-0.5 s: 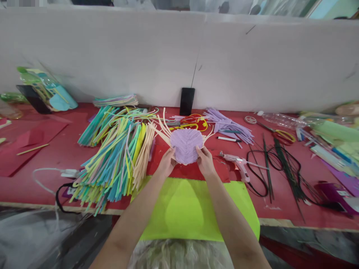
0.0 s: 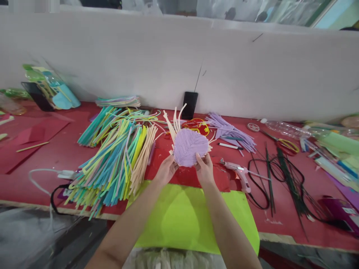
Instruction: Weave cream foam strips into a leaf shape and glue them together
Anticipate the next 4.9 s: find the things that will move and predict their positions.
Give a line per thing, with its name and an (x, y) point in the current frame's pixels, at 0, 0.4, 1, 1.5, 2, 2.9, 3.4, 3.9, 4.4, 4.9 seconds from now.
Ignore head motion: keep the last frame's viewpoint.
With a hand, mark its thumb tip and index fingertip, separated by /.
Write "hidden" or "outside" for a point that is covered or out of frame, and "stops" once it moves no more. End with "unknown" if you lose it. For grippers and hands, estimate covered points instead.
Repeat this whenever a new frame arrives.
woven cream and purple leaf: (190, 146) (183, 144) (198, 150) (186, 153) (181, 149) (177, 148) (173, 146) (173, 146) (181, 152) (186, 163)
cream strip: hidden hidden hidden hidden hidden hidden hidden hidden (234, 130) (217, 153)
left hand: (175, 154)/(178, 153) (178, 158)/(177, 155) (187, 166)/(179, 150) (177, 152)/(179, 152) (172, 152)/(170, 148) (170, 153)/(168, 148) (168, 151)/(167, 148) (167, 151)/(166, 147) (174, 155)/(173, 151) (182, 164)/(178, 156)
right hand: (197, 155)/(200, 151) (196, 156)/(203, 148) (203, 158)/(202, 154) (196, 158)/(196, 153) (219, 162)/(217, 159) (215, 140)/(213, 139) (212, 137)/(210, 137) unknown

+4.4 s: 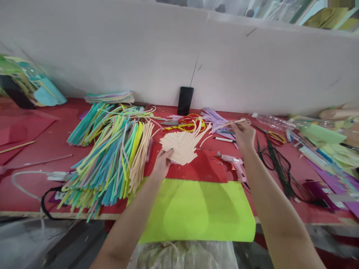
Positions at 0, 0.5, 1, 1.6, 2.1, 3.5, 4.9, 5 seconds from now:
woven cream and purple leaf: (180, 146) (185, 158) (186, 158) (186, 158) (186, 158) (184, 151) stops
cream strip: (230, 123) (215, 146) (191, 155) (176, 161) (174, 163) (169, 164) (173, 167) (174, 168)
left hand: (173, 150)/(171, 147) (181, 159)/(176, 152) (173, 152)/(172, 153) (177, 158)/(173, 158) (168, 165)/(165, 166) (177, 162)/(179, 162) (182, 168)/(183, 168) (183, 169)/(184, 169)
right hand: (231, 123)/(228, 124) (224, 150)/(226, 151) (200, 160)/(201, 160) (192, 168)/(191, 170) (204, 162)/(204, 159) (193, 144)/(194, 139) (193, 146)/(191, 138) (196, 150)/(193, 143)

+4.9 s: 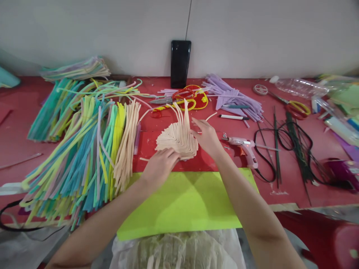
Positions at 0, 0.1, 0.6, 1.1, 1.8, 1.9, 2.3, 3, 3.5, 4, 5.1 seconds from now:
pink hot glue gun: (246, 146) (246, 146) (246, 146) (246, 146) (246, 146) (246, 146) (246, 146) (252, 145) (255, 143) hidden (216, 159)
left hand: (178, 160)/(180, 160) (180, 161)/(181, 161) (181, 160)/(180, 161) (180, 160)/(180, 161) (180, 161)/(180, 161) (180, 161)/(180, 161) (180, 161)/(181, 161) (178, 161)/(176, 161) (177, 160)/(177, 161) (180, 167)/(177, 165) (177, 158)/(180, 157)
right hand: (192, 130)/(189, 120) (196, 135)/(192, 127) (202, 167)/(194, 157) (198, 168)/(191, 158) (199, 168)/(190, 158) (199, 169)/(190, 158) (214, 161)/(209, 153) (259, 155)/(263, 155) (256, 151)/(263, 149) unknown

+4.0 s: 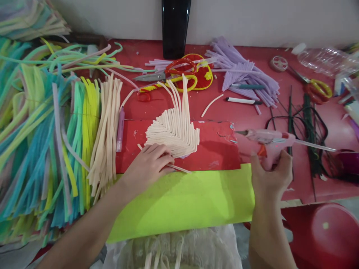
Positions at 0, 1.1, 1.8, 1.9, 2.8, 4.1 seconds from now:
pink hot glue gun: hidden (220, 156) (220, 156) (221, 156) (225, 156) (228, 157)
left hand: (175, 168)/(172, 164) (171, 157)/(175, 155) stops

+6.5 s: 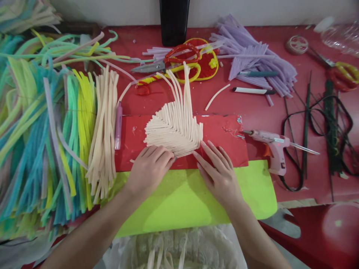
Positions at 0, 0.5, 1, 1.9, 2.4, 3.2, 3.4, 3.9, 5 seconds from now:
left hand: (172, 157)/(171, 161) (172, 157)/(171, 160) (174, 158)/(172, 158) (177, 155)/(177, 157) (180, 154)/(179, 157) (182, 155)/(181, 153) (182, 155)/(181, 154) (183, 152)/(182, 155) (179, 153)/(183, 152)
right hand: (201, 166)/(193, 153) (196, 169)/(191, 154) (199, 166)/(196, 148) (204, 161)/(201, 142) unknown

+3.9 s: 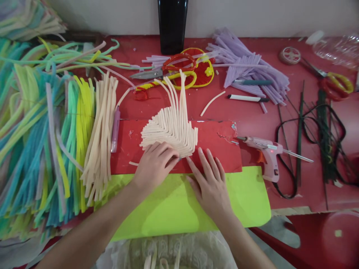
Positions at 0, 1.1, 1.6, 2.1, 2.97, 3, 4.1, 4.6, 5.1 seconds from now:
left hand: (177, 157)/(176, 159) (173, 158)/(178, 156) (173, 158)/(178, 156) (172, 158)/(177, 155) (172, 160)/(174, 156) (172, 160)/(174, 156) (178, 172)/(182, 153) (177, 168)/(180, 144) (177, 168)/(174, 139)
right hand: (190, 176)/(187, 158) (190, 175)/(187, 156) (185, 178)/(184, 157) (182, 177)/(181, 157) (190, 174)/(194, 154) stops

